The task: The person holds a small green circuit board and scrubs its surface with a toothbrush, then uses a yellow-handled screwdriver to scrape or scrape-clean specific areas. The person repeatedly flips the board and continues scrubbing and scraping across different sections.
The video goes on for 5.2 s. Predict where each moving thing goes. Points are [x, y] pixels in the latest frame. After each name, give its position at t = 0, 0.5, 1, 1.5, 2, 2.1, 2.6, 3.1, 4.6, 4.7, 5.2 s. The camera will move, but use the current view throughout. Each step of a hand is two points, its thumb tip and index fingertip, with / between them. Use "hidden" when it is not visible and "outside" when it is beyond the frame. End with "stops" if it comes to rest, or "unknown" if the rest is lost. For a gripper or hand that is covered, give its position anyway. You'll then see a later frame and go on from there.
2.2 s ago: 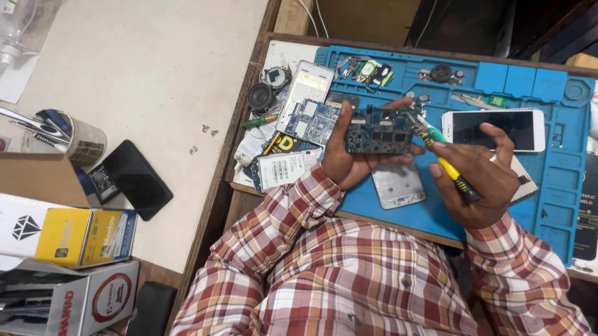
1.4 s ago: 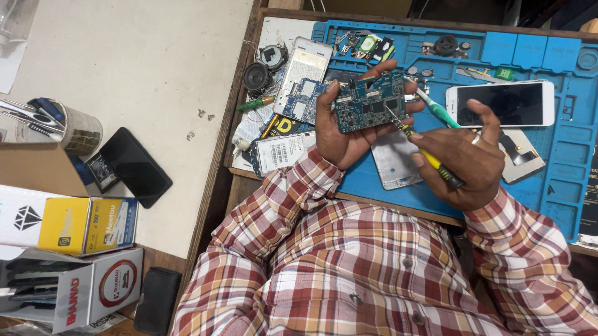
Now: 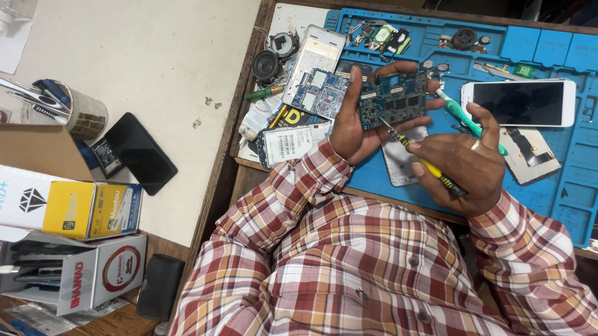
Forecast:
small green circuit board: [392, 98] [395, 102] [387, 94] [385, 87] [414, 120] [418, 118] [417, 124] [421, 112] [433, 110] [438, 107] [438, 105]
yellow-handled screwdriver: [425, 161] [435, 153] [424, 156] [421, 172] [484, 110] [488, 106] [476, 113] [486, 111] [505, 104] [510, 104] [512, 100]
left hand: [349, 68]/[410, 70] [354, 73]/[413, 75] [338, 65]/[402, 65] [335, 63]/[398, 53] [395, 85]/[435, 89] [399, 85]/[438, 85] [406, 86]/[434, 95] [326, 36]/outside outside [14, 41]/outside [403, 29]/outside
right hand: [415, 161]/[415, 154] [423, 150]/[421, 142] [414, 156]/[414, 147] [413, 174]/[411, 163] [438, 143]/[465, 102] [436, 145]/[469, 97] [424, 168]/[461, 103] [430, 155]/[472, 99] [442, 152]/[492, 93] [445, 151]/[497, 91] [444, 147]/[497, 84]

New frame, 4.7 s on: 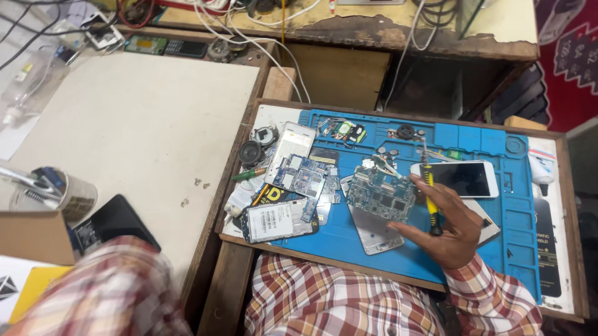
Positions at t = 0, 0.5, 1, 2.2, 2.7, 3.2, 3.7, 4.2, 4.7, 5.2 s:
small green circuit board: [381, 194] [381, 192] [371, 205] [351, 185] [341, 178] [336, 172] [338, 176] [338, 177] [336, 177] [345, 182]
yellow-handled screwdriver: [430, 191] [430, 188] [416, 195] [401, 208] [384, 217] [384, 220] [392, 219] [392, 213] [389, 221] [386, 219]
left hand: [79, 179]/[55, 100] [344, 150]/[338, 107] [336, 166]/[394, 165] [308, 168]/[371, 155] [315, 176]/[342, 143] [309, 180]/[329, 140] [291, 166]/[352, 144] [291, 166]/[352, 145] [294, 165]/[352, 146] [311, 170]/[359, 150]
right hand: [393, 229]/[418, 183] [392, 226]/[418, 178] [386, 240]/[405, 191] [394, 215]/[394, 196] [379, 223]/[376, 211] [378, 223]/[375, 209] [389, 222]/[379, 209] [389, 219]/[383, 203] [384, 223]/[379, 213] [382, 225]/[379, 212]

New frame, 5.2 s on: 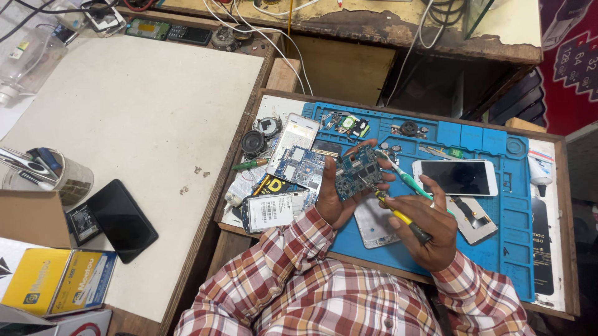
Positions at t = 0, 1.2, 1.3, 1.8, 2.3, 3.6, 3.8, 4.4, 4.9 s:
small green circuit board: [356, 173] [373, 190] [366, 184] [367, 186] [360, 176] [360, 174] [361, 171] [357, 165] [354, 166]
yellow-handled screwdriver: [396, 212] [404, 210] [404, 210] [403, 210] [406, 208] [412, 200] [405, 204] [397, 208] [398, 209]
left hand: [322, 159]/[372, 141] [345, 174]/[398, 161] [337, 167]/[391, 154] [332, 169]/[393, 157] [317, 159]/[382, 147] [319, 156]/[376, 144] [338, 157]/[368, 137] [335, 177]/[353, 129] [314, 168]/[357, 129]
right hand: [391, 218]/[389, 204] [399, 216]/[398, 201] [398, 215]/[398, 201] [397, 216]/[398, 199] [398, 214]/[401, 197] [405, 204]/[404, 191] [395, 207]/[395, 193] [393, 212]/[392, 199] [392, 213]/[391, 198]

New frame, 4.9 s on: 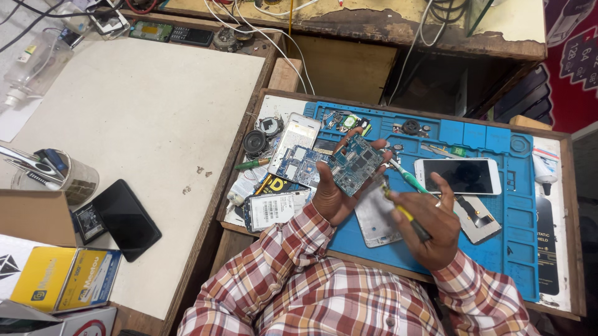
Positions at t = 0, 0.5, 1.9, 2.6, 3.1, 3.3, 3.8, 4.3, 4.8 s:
small green circuit board: [356, 164] [345, 165] [355, 174] [355, 170] [354, 173] [361, 178] [363, 173] [352, 169] [358, 174]
yellow-handled screwdriver: [400, 207] [393, 214] [410, 206] [411, 206] [407, 207] [415, 205] [395, 218] [400, 213] [396, 221]
left hand: [315, 166]/[359, 128] [295, 151]/[365, 135] [305, 153]/[377, 145] [307, 150]/[375, 142] [311, 154]/[377, 143] [317, 159]/[384, 150] [321, 163]/[382, 140] [304, 151]/[376, 148] [317, 157]/[371, 142]
right hand: [394, 211]/[393, 197] [388, 217]/[387, 205] [405, 209]/[405, 202] [405, 208]/[405, 199] [404, 208]/[402, 202] [408, 206]/[408, 197] [389, 219]/[388, 211] [396, 216]/[394, 211] [391, 223]/[388, 217]

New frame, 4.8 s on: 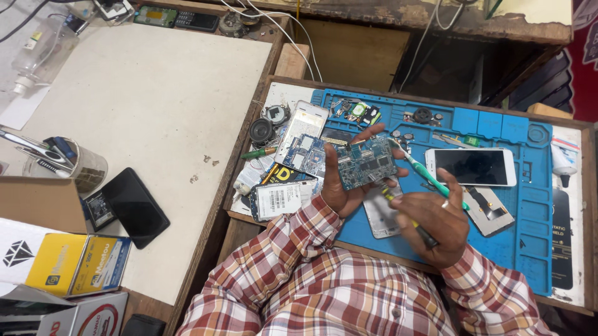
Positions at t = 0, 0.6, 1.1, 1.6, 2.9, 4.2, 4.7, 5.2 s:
small green circuit board: [365, 162] [372, 157] [383, 160] [383, 161] [370, 154] [383, 167] stops
yellow-handled screwdriver: [404, 211] [416, 197] [407, 203] [405, 204] [405, 203] [401, 210] [408, 210] [412, 205]
left hand: [323, 145]/[378, 129] [334, 135]/[386, 137] [354, 146]/[390, 134] [355, 148]/[394, 133] [330, 135]/[381, 124] [347, 149]/[399, 138] [353, 149]/[408, 147] [352, 147]/[404, 143]
right hand: [399, 213]/[396, 207] [410, 200]/[409, 191] [401, 209]/[399, 197] [400, 210]/[398, 199] [401, 207]/[397, 199] [392, 214]/[393, 201] [402, 216]/[402, 202] [408, 208]/[405, 198]

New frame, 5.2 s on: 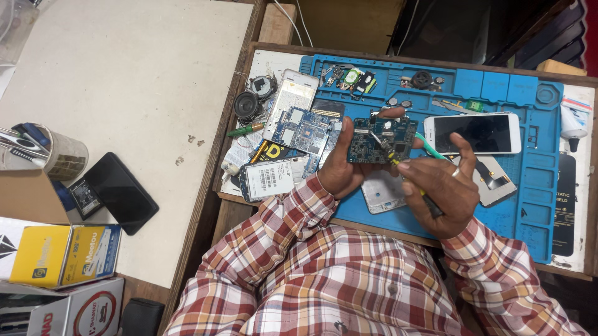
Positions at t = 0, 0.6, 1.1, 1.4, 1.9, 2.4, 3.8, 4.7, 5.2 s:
small green circuit board: [381, 140] [370, 132] [371, 132] [372, 132] [371, 131] [375, 132] [379, 132] [376, 150] [369, 138]
yellow-handled screwdriver: [408, 177] [412, 174] [414, 173] [430, 164] [432, 162] [413, 172] [436, 158] [407, 176] [401, 169]
left hand: [343, 116]/[400, 110] [327, 113]/[385, 100] [328, 113]/[384, 98] [328, 111]/[384, 96] [326, 111]/[383, 96] [332, 113]/[386, 100] [353, 139]/[395, 101] [334, 121]/[401, 133] [324, 114]/[390, 117]
right hand: [404, 180]/[401, 170] [405, 176]/[404, 168] [408, 174]/[405, 169] [422, 163]/[421, 155] [427, 163]/[424, 154] [408, 173]/[405, 165] [426, 163]/[424, 153] [398, 178]/[397, 165] [397, 174]/[394, 161]

